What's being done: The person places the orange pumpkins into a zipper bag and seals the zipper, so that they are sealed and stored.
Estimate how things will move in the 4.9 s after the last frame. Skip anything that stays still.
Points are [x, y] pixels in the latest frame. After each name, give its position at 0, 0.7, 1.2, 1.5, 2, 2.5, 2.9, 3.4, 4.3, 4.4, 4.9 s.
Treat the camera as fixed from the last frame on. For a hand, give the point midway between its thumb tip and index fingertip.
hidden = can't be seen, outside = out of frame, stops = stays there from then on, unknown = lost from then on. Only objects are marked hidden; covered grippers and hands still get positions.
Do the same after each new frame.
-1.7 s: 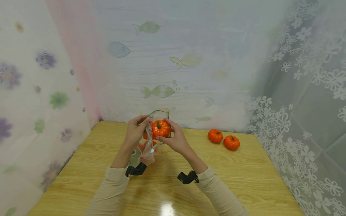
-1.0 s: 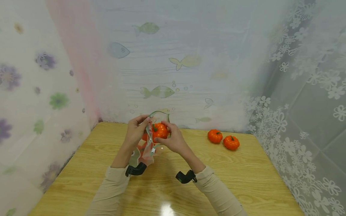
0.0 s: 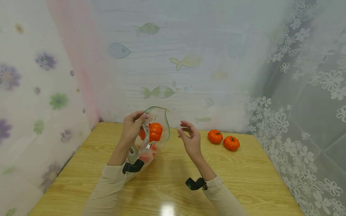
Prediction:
clear zipper bag with green seal: [149, 140] [151, 142] [152, 142] [149, 138] [150, 139] [149, 139] [147, 133] [149, 141] stops
small orange pumpkin: [155, 131] [157, 133] [159, 137] [156, 135] [156, 141] [156, 143] [153, 137] [156, 145] stops
small orange pumpkin: [231, 143] [231, 143] [231, 143] [231, 143] [231, 143] [229, 142] [227, 140] [230, 143] [229, 141] [228, 141] [217, 143]
left hand: [146, 114] [147, 112] [147, 111] [145, 108] [145, 108] [145, 109] [144, 105] [144, 112] stops
right hand: [178, 126] [209, 142] [230, 146] [235, 147] [233, 146] [232, 143] [230, 142] [233, 144] [230, 141] [229, 141] [219, 144]

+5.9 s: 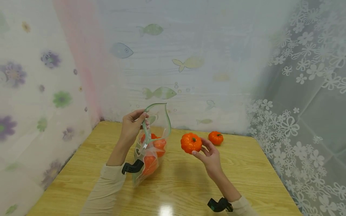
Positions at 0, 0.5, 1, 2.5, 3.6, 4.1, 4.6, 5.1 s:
clear zipper bag with green seal: [152, 143] [154, 149] [153, 150] [153, 150] [151, 141] [155, 155] stops
small orange pumpkin: [159, 147] [162, 153] [162, 153] [163, 153] [158, 146] [164, 159] stops
small orange pumpkin: [191, 143] [179, 133] [168, 130] [161, 133] [158, 128] [158, 139] stops
left hand: [146, 112] [149, 117] [149, 118] [149, 117] [146, 109] [149, 119] stops
right hand: [194, 145] [183, 134] [171, 129] [169, 125] [214, 141] [220, 143] stops

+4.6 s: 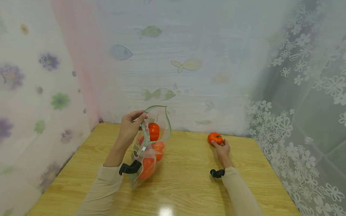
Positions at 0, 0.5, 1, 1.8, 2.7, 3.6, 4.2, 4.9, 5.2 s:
clear zipper bag with green seal: [150, 146] [150, 146] [155, 158] [154, 158] [156, 158] [155, 157] [150, 146] stops
small orange pumpkin: [157, 151] [157, 151] [164, 163] [163, 162] [164, 163] [163, 162] [158, 152] stops
small orange pumpkin: [152, 131] [152, 132] [157, 143] [156, 143] [156, 146] [155, 144] [151, 136] hidden hidden
small orange pumpkin: [215, 139] [215, 139] [221, 142] [214, 141] [206, 144] [192, 144] [165, 126] [159, 125] [160, 125]
left hand: [145, 113] [144, 114] [147, 123] [146, 124] [148, 124] [148, 123] [146, 115] stops
right hand: [217, 140] [216, 140] [219, 141] [213, 139] [204, 142] [191, 140] [168, 125] [161, 123] [161, 123]

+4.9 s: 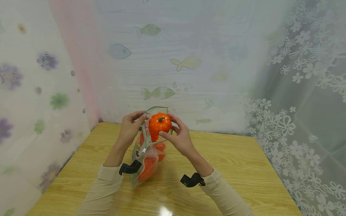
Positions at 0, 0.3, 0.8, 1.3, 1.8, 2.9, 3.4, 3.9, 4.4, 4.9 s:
clear zipper bag with green seal: [150, 146] [151, 146] [152, 150] [153, 150] [153, 149] [154, 150] [156, 149] [173, 161] [174, 154] [186, 160]
small orange pumpkin: [160, 124] [160, 125] [162, 128] [160, 137] [161, 138] [162, 142] [164, 142] [182, 153] [183, 151] [191, 154]
left hand: [145, 114] [146, 114] [147, 117] [147, 116] [148, 117] [151, 121] [149, 128] [155, 158] [144, 140] [149, 135]
right hand: [162, 123] [161, 122] [162, 125] [163, 126] [173, 121] [170, 116] [174, 115] [189, 121] [199, 119] [211, 121]

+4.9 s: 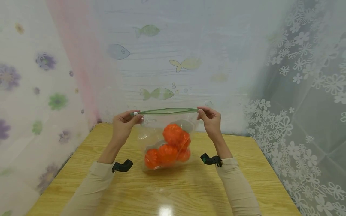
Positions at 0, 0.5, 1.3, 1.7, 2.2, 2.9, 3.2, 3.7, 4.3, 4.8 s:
small orange pumpkin: [173, 134] [173, 137] [172, 136] [171, 133] [172, 133] [173, 140] stops
right hand: [196, 109] [197, 116] [198, 116] [197, 114] [197, 110] [156, 114] [149, 112] [143, 115] [143, 117] [144, 119]

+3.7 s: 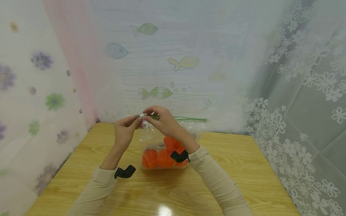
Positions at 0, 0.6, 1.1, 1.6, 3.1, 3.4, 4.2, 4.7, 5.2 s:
clear zipper bag with green seal: [168, 142] [169, 143] [169, 143] [165, 140] [164, 140] [164, 140] [160, 133] [156, 125] [156, 126]
small orange pumpkin: [172, 143] [172, 142] [172, 143] [169, 140] [169, 140] [169, 139] [165, 133] [161, 125] [161, 126]
left hand: [140, 118] [141, 118] [140, 119] [138, 117] [136, 117] [136, 117] [141, 111] [145, 105] [145, 105]
right hand: [142, 116] [142, 117] [143, 119] [143, 117] [155, 117] [157, 117] [157, 112] [153, 106] [156, 107]

